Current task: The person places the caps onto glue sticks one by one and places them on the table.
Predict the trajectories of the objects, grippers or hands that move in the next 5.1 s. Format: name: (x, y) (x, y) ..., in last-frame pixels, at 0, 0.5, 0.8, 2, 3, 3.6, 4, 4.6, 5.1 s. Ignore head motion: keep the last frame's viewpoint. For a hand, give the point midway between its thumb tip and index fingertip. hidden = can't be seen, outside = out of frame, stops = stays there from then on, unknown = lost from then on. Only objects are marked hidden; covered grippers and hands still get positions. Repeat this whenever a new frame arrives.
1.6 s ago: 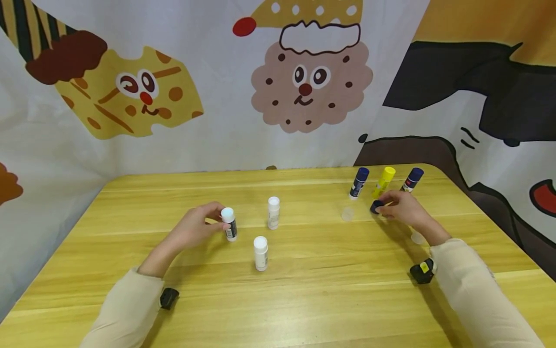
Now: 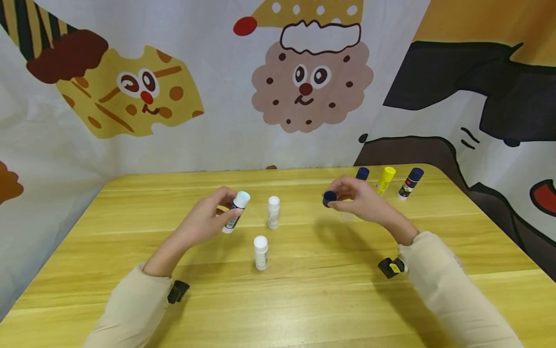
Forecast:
blue glue stick: (235, 212) (240, 211) (243, 207) (256, 212) (256, 213) (256, 213) (256, 215) stops
dark blue cap: (329, 199) (312, 203) (300, 205) (282, 206) (281, 208) (281, 211) (279, 213) stops
left hand: (241, 207) (247, 205) (252, 207) (266, 214) (268, 216) (269, 216) (269, 218) stops
right hand: (331, 201) (309, 205) (297, 208) (279, 210) (278, 213) (278, 214) (276, 217) stops

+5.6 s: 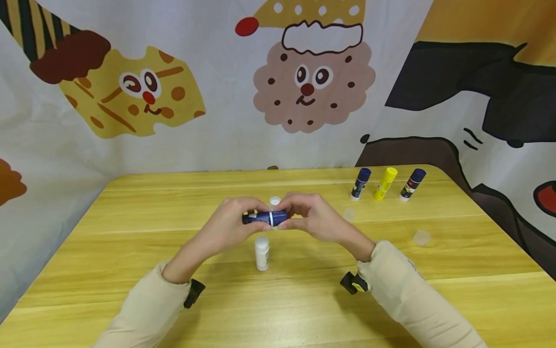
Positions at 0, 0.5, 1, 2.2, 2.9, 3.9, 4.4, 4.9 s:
blue glue stick: (259, 218) (258, 219) (258, 219) (258, 217) (257, 215) (287, 192) (306, 184) (317, 185)
dark blue cap: (280, 217) (279, 218) (278, 218) (280, 216) (280, 211) (313, 184) (330, 175) (335, 173)
left hand: (272, 222) (272, 222) (270, 223) (272, 221) (270, 218) (252, 211) (246, 214) (242, 218)
right hand: (277, 220) (276, 221) (275, 221) (277, 219) (280, 215) (314, 188) (330, 177) (335, 175)

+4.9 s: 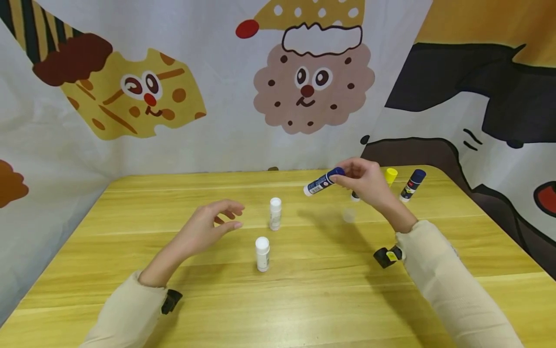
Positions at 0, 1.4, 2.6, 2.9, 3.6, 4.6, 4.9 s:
blue glue stick: (317, 186) (334, 189) (330, 188) stops
left hand: (243, 218) (248, 237) (259, 245) (261, 246) (264, 250) stops
right hand: (335, 176) (343, 177) (335, 173) (333, 173) (334, 175) (347, 199) (348, 207)

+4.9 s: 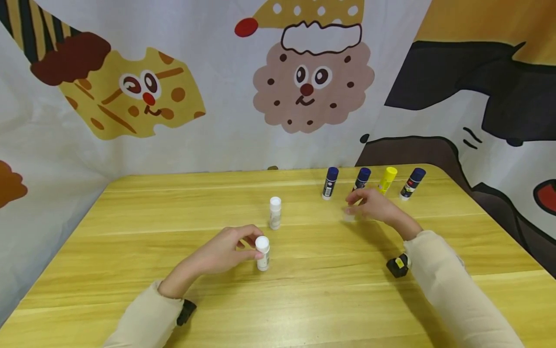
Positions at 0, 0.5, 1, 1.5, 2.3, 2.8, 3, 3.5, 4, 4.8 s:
white glue stick: (262, 253) (262, 253) (261, 253) (258, 244) (258, 234) (260, 232) (261, 233) (266, 230) (270, 234) (270, 236)
clear plastic cap: (349, 215) (349, 214) (348, 214) (347, 208) (338, 200) (324, 204) (318, 209) (305, 222) (297, 231) (295, 233)
right hand: (348, 206) (350, 213) (348, 213) (347, 208) (335, 201) (321, 207) (315, 212) (302, 225) (291, 234) (290, 237)

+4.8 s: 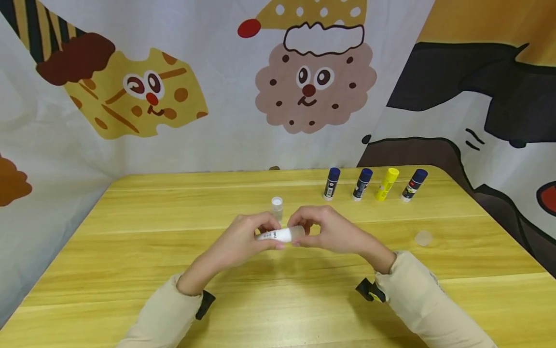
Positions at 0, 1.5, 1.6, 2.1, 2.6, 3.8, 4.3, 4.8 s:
white glue stick: (272, 236) (272, 238) (272, 238) (272, 237) (273, 236) (294, 235) (311, 229) (321, 221)
clear plastic cap: (296, 233) (290, 238) (290, 238) (288, 237) (289, 235) (312, 228) (328, 220) (334, 211)
left hand: (284, 243) (285, 245) (285, 245) (283, 245) (283, 242) (276, 235) (264, 233) (253, 232)
right hand: (292, 237) (287, 242) (287, 243) (286, 242) (288, 240) (311, 234) (327, 225) (334, 216)

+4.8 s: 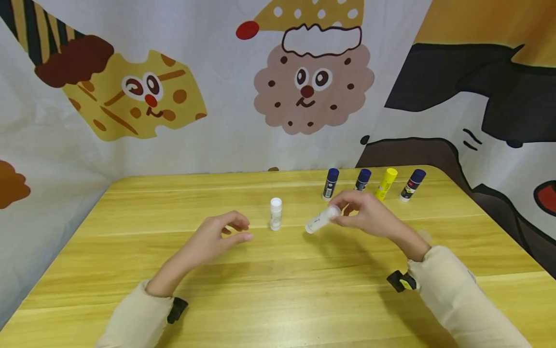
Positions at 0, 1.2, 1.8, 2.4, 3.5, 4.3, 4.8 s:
white glue stick: (320, 221) (316, 202) (309, 198) (306, 190) stops
clear plastic cap: (333, 212) (322, 189) (314, 185) (311, 178) (305, 175) stops
left hand: (252, 233) (237, 234) (234, 234) unknown
right hand: (333, 216) (321, 190) (313, 184) (309, 177) (305, 173) (312, 175) (318, 180)

